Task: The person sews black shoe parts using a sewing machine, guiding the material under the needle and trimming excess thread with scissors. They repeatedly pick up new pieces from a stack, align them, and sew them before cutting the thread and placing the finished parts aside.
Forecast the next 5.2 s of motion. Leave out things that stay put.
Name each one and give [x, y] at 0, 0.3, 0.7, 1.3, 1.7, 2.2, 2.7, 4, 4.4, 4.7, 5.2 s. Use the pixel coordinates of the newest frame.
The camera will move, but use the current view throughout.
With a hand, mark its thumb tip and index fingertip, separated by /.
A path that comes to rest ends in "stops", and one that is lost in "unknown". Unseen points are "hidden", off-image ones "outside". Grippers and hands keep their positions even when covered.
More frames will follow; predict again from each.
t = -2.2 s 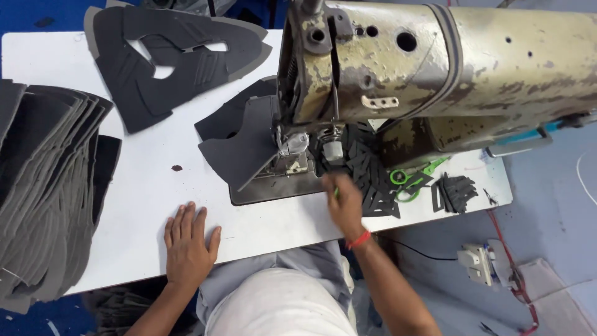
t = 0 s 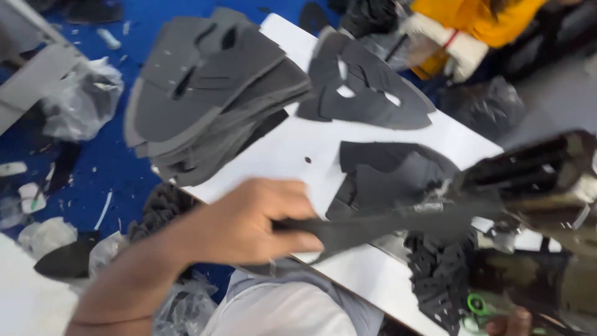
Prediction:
green-handled thread snips: hidden hidden outside [416, 296] [415, 293] [437, 299] [423, 290] [410, 269] [423, 257] [429, 243] [429, 244]
black shoe upper: [359, 231] outside [393, 289] [366, 269] [369, 266] [372, 263] [367, 263] [365, 250] [366, 243] [370, 233] [373, 229]
small black slotted patch: hidden hidden outside [389, 264] [390, 259] [386, 252] [386, 254] [382, 238] [388, 231] [391, 219] [396, 211]
left hand: [311, 247]/[309, 229] outside [407, 282]/[405, 273] [386, 258]/[391, 252] [400, 266]/[393, 255] [394, 258]/[392, 251] [393, 259]/[385, 250] [405, 222]/[394, 220] [410, 211]/[397, 208] [413, 201]/[405, 196] [416, 213]/[412, 178]

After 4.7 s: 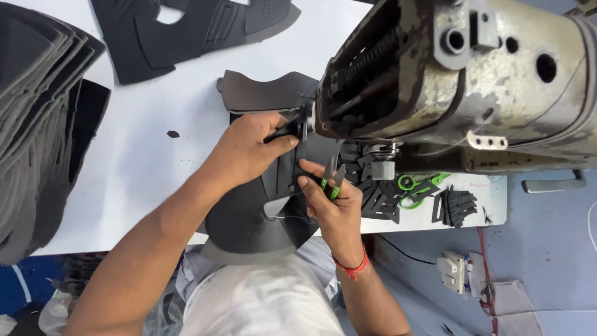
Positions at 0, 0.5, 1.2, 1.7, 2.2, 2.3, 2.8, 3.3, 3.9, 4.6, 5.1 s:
green-handled thread snips: [332, 179] [332, 181] [332, 158] [432, 259] [325, 267] [326, 261] [323, 256] [304, 244] [227, 162] [230, 212] [332, 205]
black shoe upper: [264, 93] [264, 93] [264, 93] [264, 93] [264, 93] [264, 93] [209, 75] [237, 64] [187, 35] outside outside
black shoe upper: [275, 191] [276, 185] [272, 160] [284, 137] [285, 132] [284, 134] [287, 133] [287, 133] [287, 133] [287, 133] [291, 151]
small black slotted patch: [287, 168] [289, 157] [293, 118] [273, 122] [274, 116] [273, 118] [275, 127] [275, 127] [275, 127] [275, 127] [281, 139]
left hand: [294, 143]/[286, 136] [302, 156]/[286, 110] [289, 138]/[292, 90] [288, 144]/[276, 118] [289, 135]/[279, 110] [288, 135]/[277, 111] [197, 66]/[196, 71] [229, 82]/[226, 65] [191, 133]/[188, 136] [128, 77]/[131, 53] [287, 140]/[269, 94]
right hand: [303, 181]/[302, 164] [305, 181]/[320, 174] [307, 148]/[320, 148] [408, 232]/[419, 232] [297, 266]/[300, 257] [299, 258]/[301, 249] [297, 256]/[297, 250] [301, 251]/[291, 250] [223, 166]/[223, 166] [210, 222]/[214, 205] [314, 190]/[326, 159]

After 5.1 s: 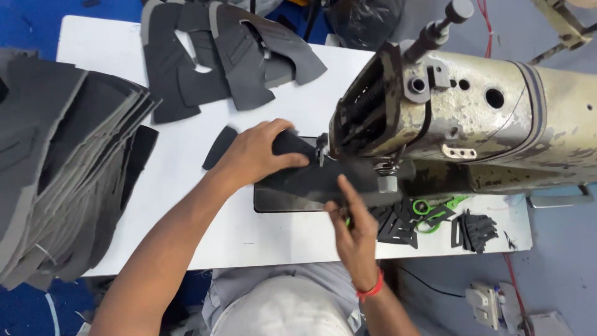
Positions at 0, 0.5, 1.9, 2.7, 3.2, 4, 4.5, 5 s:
green-handled thread snips: [347, 220] [365, 189] [376, 196] [359, 195] [363, 191] [360, 183] hidden hidden
black shoe upper: [308, 175] [306, 190] [288, 149] [303, 189] [304, 192] [298, 182] [297, 163] [308, 149]
small black slotted patch: [300, 165] [305, 175] hidden hidden hidden hidden hidden hidden
left hand: [307, 163]/[290, 127] [317, 191]/[295, 157] [297, 172]/[288, 187] [310, 198]/[295, 159] [307, 196]/[295, 157] [304, 173]/[296, 139] [301, 144]/[304, 112] [307, 132]/[312, 116]
right hand: [330, 207]/[340, 179] [350, 182]/[351, 168] [358, 178]/[362, 165] [341, 190]/[345, 172] [345, 186]/[348, 170] [342, 174]/[342, 168] [347, 163]/[344, 163] [376, 161]/[371, 146]

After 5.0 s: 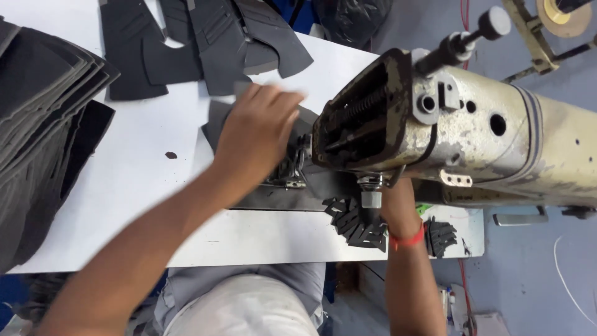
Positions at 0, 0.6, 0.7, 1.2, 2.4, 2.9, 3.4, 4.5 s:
green-handled thread snips: hidden [346, 224] [332, 228] [345, 200] [365, 162] hidden hidden [363, 224]
black shoe upper: [294, 145] [303, 183] [304, 186] [290, 170] [291, 114] [277, 137] stops
left hand: [297, 130]/[305, 114] [293, 184]/[288, 163] [289, 179]/[290, 159] [282, 194]/[271, 141] [278, 139]/[258, 96] [101, 225]/[87, 204] [191, 269]/[192, 247] [272, 253]/[273, 238]
right hand: [366, 164]/[362, 148] [327, 211]/[334, 211] [311, 218]/[319, 205] [324, 192]/[332, 174] [360, 162]/[362, 155] [371, 122]/[375, 105] [377, 119]/[396, 104] [346, 213]/[349, 210]

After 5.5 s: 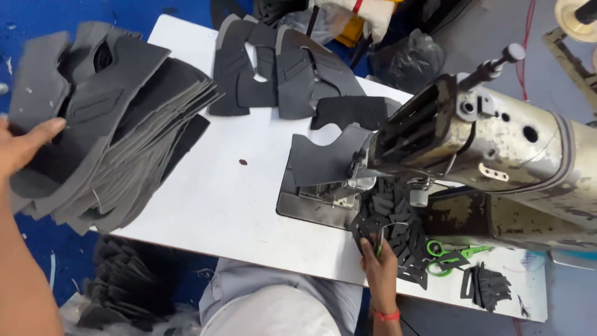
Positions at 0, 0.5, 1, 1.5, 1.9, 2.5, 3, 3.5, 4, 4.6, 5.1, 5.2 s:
green-handled thread snips: [380, 245] [394, 243] [450, 265] [486, 316] [380, 264] [380, 260] [391, 255] [376, 256] [367, 247] [366, 226] [370, 208] [372, 206]
black shoe upper: [79, 112] [109, 133] [159, 168] [366, 228] [348, 232] [348, 231] [349, 229] [340, 231] [334, 224] [329, 204] [328, 193] [329, 192]
small black slotted patch: [368, 233] [376, 229] [441, 248] [466, 289] [351, 235] [347, 231] [349, 227] [342, 229] [338, 225] [337, 202] [338, 186] [338, 185]
right hand: [363, 241]/[365, 238] [378, 238]/[376, 239] [428, 250]/[431, 255] [448, 291]/[457, 289] [357, 257]/[365, 244] [362, 254]/[365, 244] [373, 248]/[369, 236] [356, 251]/[354, 238] [345, 245]/[346, 227] [341, 221]/[347, 203] [347, 203]/[350, 186] [347, 200]/[350, 185]

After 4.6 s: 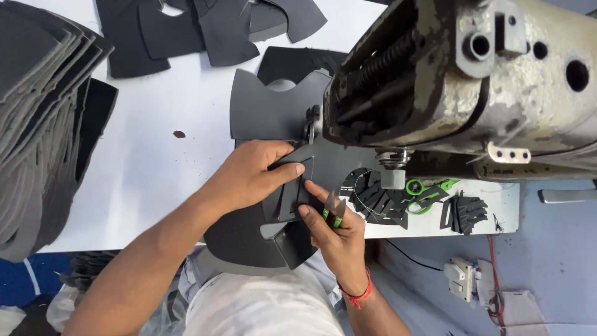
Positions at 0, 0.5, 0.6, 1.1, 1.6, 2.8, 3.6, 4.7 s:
green-handled thread snips: [333, 211] [335, 193] [337, 189] [338, 185] [343, 167] [323, 277] [320, 267] [228, 166]
black shoe upper: [282, 96] [282, 96] [282, 96] [282, 96] [282, 96] [282, 96] [229, 145] [129, 120]
black shoe upper: [280, 203] [276, 189] [277, 188] [278, 179] [278, 166] [288, 134] [285, 154] [285, 154]
small black slotted patch: [294, 189] [291, 173] [291, 172] [291, 151] [293, 136] [276, 121] [268, 143] [268, 143]
left hand: [301, 167]/[289, 169] [300, 147]/[304, 146] [301, 144]/[307, 142] [308, 160]/[291, 110] [307, 153]/[295, 91] [290, 143]/[282, 117] [249, 112]/[257, 117] [189, 153]/[185, 130]
right hand: [303, 211]/[308, 186] [305, 192]/[308, 167] [305, 189]/[307, 165] [308, 181]/[325, 168] [313, 163]/[330, 150] [296, 275]/[300, 270] [304, 262]/[293, 261] [226, 175]/[223, 173]

